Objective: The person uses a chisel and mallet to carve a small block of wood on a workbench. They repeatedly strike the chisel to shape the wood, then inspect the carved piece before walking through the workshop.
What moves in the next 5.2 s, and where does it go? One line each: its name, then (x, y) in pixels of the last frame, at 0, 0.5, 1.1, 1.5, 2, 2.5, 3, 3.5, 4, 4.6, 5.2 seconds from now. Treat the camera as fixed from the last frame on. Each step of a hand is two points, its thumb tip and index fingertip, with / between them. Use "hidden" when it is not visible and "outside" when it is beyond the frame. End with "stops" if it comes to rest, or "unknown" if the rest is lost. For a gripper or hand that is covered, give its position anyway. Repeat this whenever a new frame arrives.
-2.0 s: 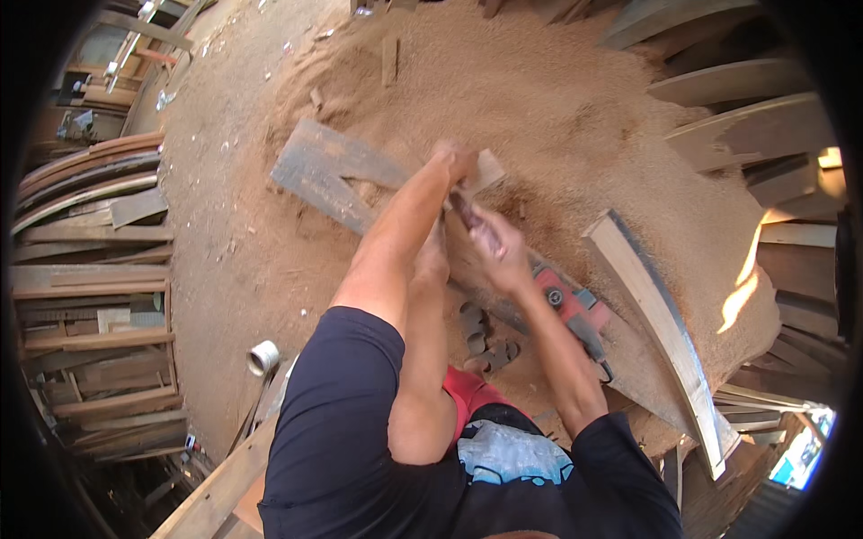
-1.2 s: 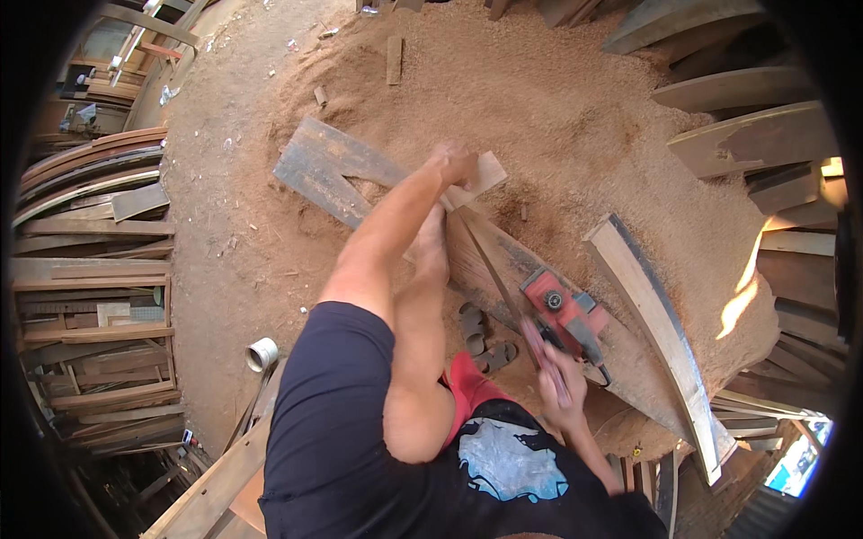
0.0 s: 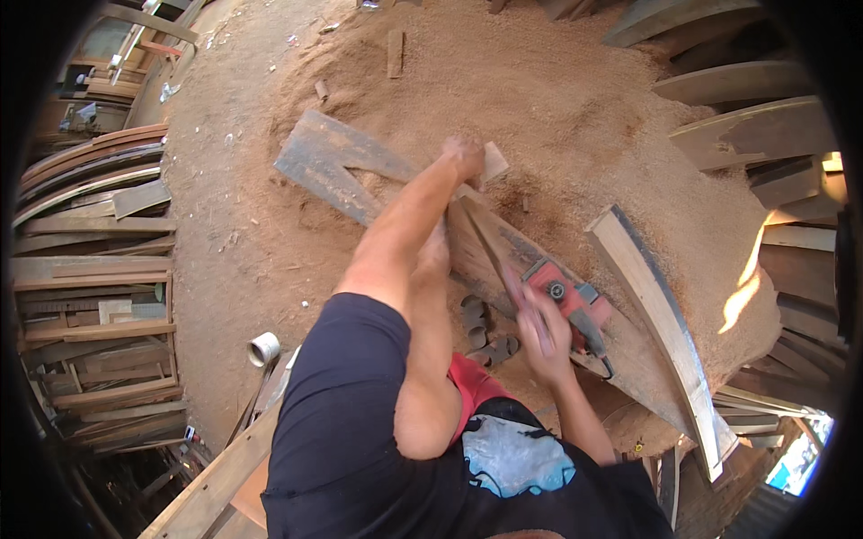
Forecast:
hand saw with reddish handle: (495, 260) (462, 198) (459, 198) (472, 218) (502, 280) (507, 286) (480, 244) (461, 202) (461, 204) (466, 208) (470, 218)
right hand: (521, 321)/(527, 294) (483, 240)/(488, 217) (477, 234)/(482, 210) (502, 282)/(506, 257) (537, 361)/(545, 337) (538, 371)/(546, 348) (504, 306)/(512, 280) (478, 237)/(482, 215) (484, 251)/(489, 228) (495, 270)/(502, 246) (496, 283)/(505, 259)

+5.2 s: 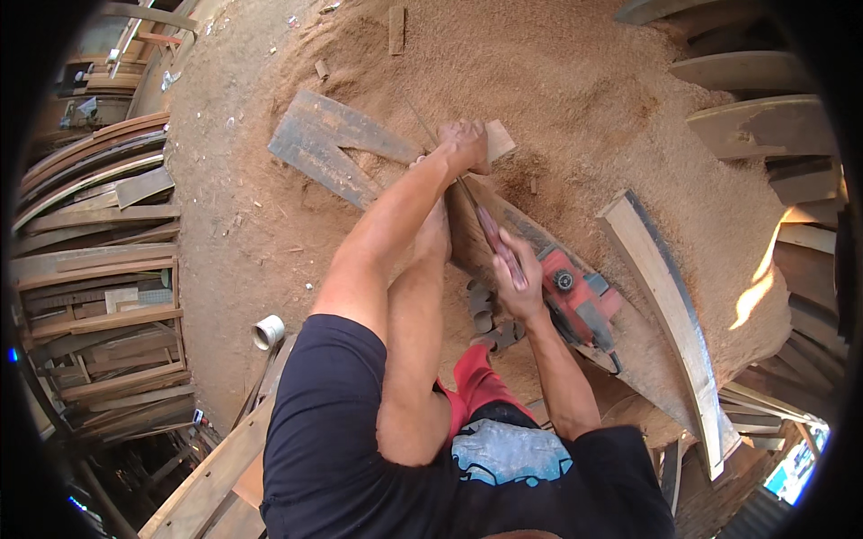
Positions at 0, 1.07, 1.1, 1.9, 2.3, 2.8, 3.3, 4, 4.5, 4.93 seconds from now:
hand saw with reddish handle: (472, 199) (481, 216) (473, 199) (466, 185) (471, 195) (492, 241) (480, 211) (496, 218) (498, 220) (501, 226)
larger rectangular wood block: (498, 141) (497, 143) (497, 143) (498, 143) (502, 144) (501, 143) (498, 113) (561, 185) stops
small square wood block: hidden hidden hidden hidden hidden hidden hidden (449, 193) (423, 184) (253, 420)
left hand: (478, 163)/(472, 132) (476, 167)/(472, 138) (476, 168)/(472, 138) (481, 166)/(472, 133) (481, 169)/(475, 135) (481, 166)/(474, 134) (490, 144)/(473, 115) (450, 194)/(428, 153) (436, 226)/(403, 154) (278, 463)/(196, 366)
right hand: (499, 270)/(509, 245) (511, 298)/(520, 273) (500, 275)/(509, 252) (493, 252)/(500, 228) (500, 257)/(508, 236) (527, 323)/(536, 298) (509, 290)/(525, 264) (491, 322)/(480, 289) (509, 342)/(516, 314) (526, 391)/(529, 365)

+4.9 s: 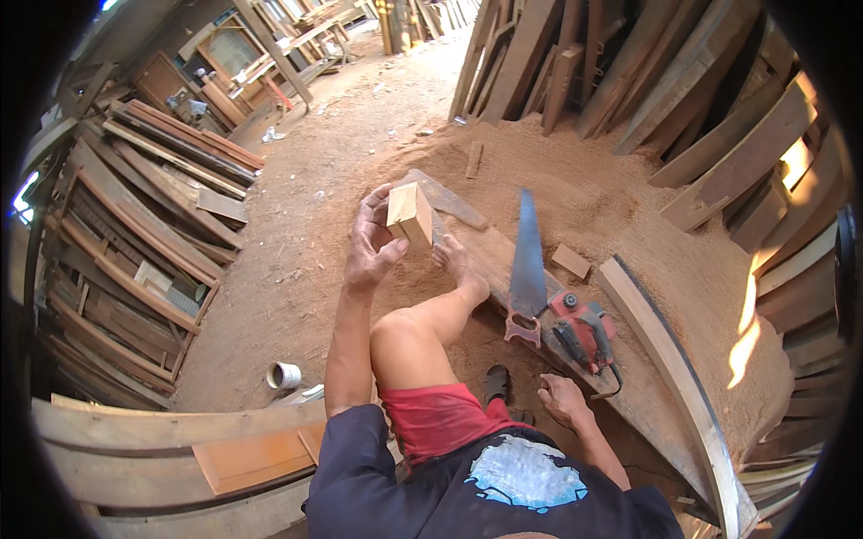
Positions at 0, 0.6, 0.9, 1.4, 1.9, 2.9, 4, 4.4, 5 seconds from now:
larger rectangular wood block: (570, 261) (570, 261) (570, 261) (570, 261) (570, 261) (570, 261) (562, 276) (556, 245) (566, 318)
small square wood block: (410, 216) (516, 279) (578, 322) (537, 384) (513, 449) (522, 501) (496, 479) (503, 469) (505, 477)
left hand: (407, 242)/(391, 186) (489, 273)/(529, 254) (571, 325)/(597, 307) (531, 381)/(545, 371) (507, 387)/(519, 377) (489, 371)/(482, 376) (555, 274)/(569, 252) (565, 255)/(566, 234) (576, 304)/(581, 321)
right hand: (541, 394)/(543, 377) (549, 410)/(554, 394) (581, 408)/(596, 396) (557, 388)/(554, 377) (534, 449)/(525, 448) (527, 499)/(525, 501) (502, 478)/(498, 489) (510, 467)/(507, 473) (511, 476)/(509, 479)

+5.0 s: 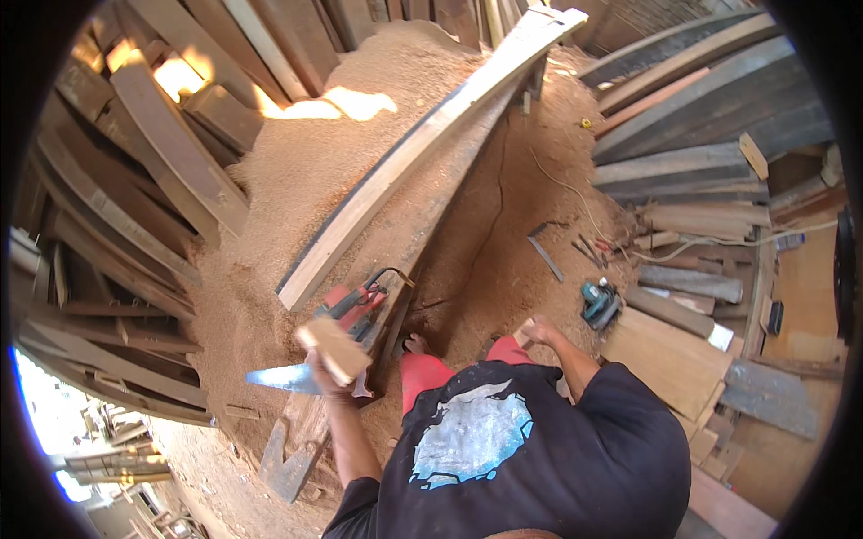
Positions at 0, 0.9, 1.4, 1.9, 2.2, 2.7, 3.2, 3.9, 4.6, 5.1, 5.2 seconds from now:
larger rectangular wood block: (333, 349) (457, 324) (497, 293) (567, 250) (571, 262) (623, 193) (623, 193) hidden hidden hidden hidden
small square wood block: (526, 333) (489, 305) (530, 246) (564, 190) (569, 156) (572, 140) (593, 110) (584, 38) (576, 32) (563, 26) (563, 28)
long curved wooden beam: (411, 151) (411, 151) (411, 151) (411, 151) (411, 151) (411, 151) (411, 151) (411, 151) (411, 151) (526, 55) (530, 57)
left hand: (310, 352)/(332, 333) (448, 312)/(473, 308) (518, 277)/(518, 277) (559, 196)/(556, 188) (566, 154)/(560, 144) (571, 138)/(566, 138) (591, 107)/(589, 109) (581, 35)/(578, 39) (570, 37)/(559, 33) (561, 47)/(544, 37) (563, 49)/(546, 38)
right hand: (523, 329)/(528, 327) (490, 302)/(483, 286) (531, 276)/(541, 272) (596, 236)/(588, 233) (599, 245)/(593, 250) (635, 207)/(631, 215) (614, 194)/(610, 200) (597, 38)/(593, 39) (582, 28)/(577, 32) (571, 28)/(561, 23) (571, 30)/(560, 26)

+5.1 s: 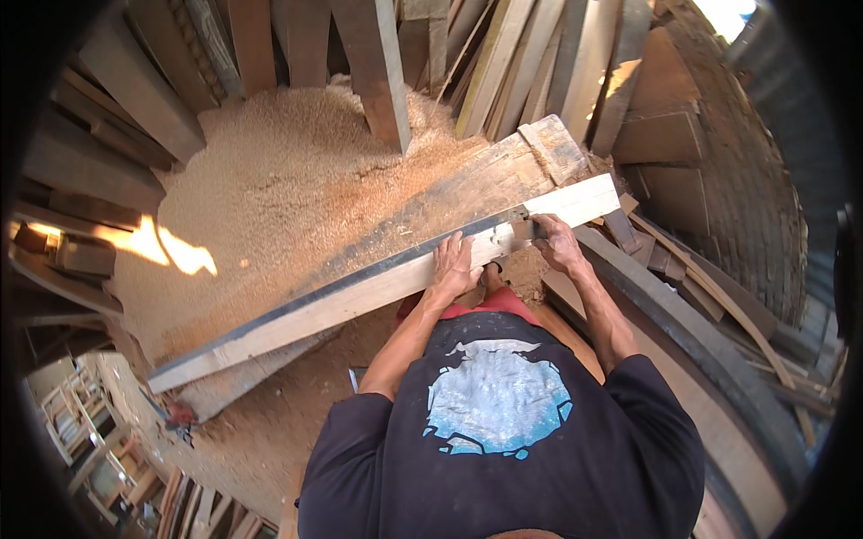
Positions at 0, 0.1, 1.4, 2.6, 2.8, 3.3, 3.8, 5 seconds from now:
small square wood block: (527, 230) (526, 229) (526, 228) (524, 227) (524, 222) (519, 207) stops
long curved wooden beam: (384, 280) (394, 282) (429, 268) (430, 269) (436, 263) (432, 253) (429, 252) (390, 269)
left hand: (478, 271)/(470, 235) (487, 270)/(476, 232) (508, 252)/(512, 225) (504, 252)/(508, 225) (504, 247)/(506, 219) (497, 230)/(499, 207) (499, 230)/(498, 205) (514, 223)/(503, 192)
right hand: (539, 245)/(534, 219) (537, 245)/(528, 220) (535, 245)/(537, 220) (570, 213)/(564, 215) (572, 212)/(565, 214) (550, 212)/(549, 230) (547, 194)/(547, 208) (531, 162)/(526, 158)

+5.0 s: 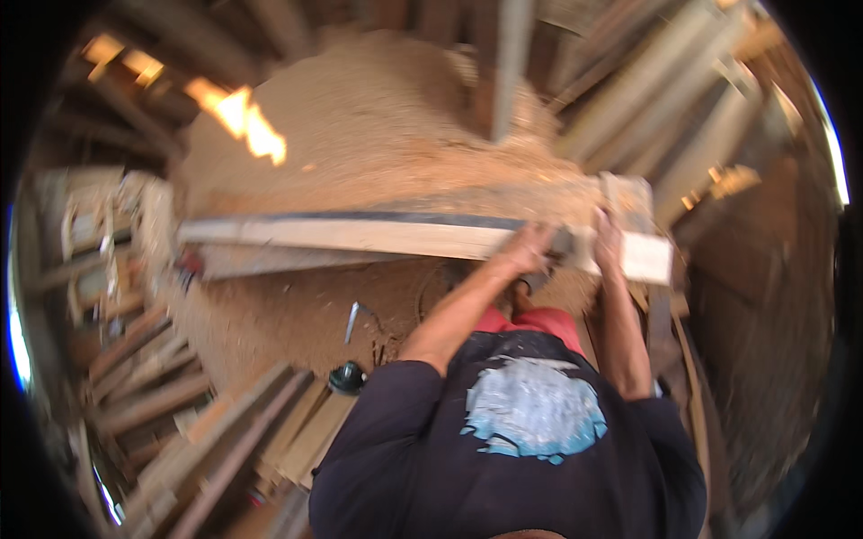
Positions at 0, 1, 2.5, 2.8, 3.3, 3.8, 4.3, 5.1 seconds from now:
long curved wooden beam: (425, 237) (449, 228) stops
left hand: (553, 259)/(559, 225) (492, 279)/(501, 249) (539, 240)/(544, 190) (547, 228)/(556, 180) (561, 213)/(580, 184) (515, 221)/(534, 221) (371, 290)/(395, 281) (388, 298)/(412, 304)
right hand: (598, 212)/(597, 206) (484, 255)/(490, 246) (444, 341)/(440, 337) (425, 342)/(423, 336) (397, 323)/(394, 320) (370, 339)/(365, 337) (370, 366)/(367, 366) (390, 352)/(387, 352)

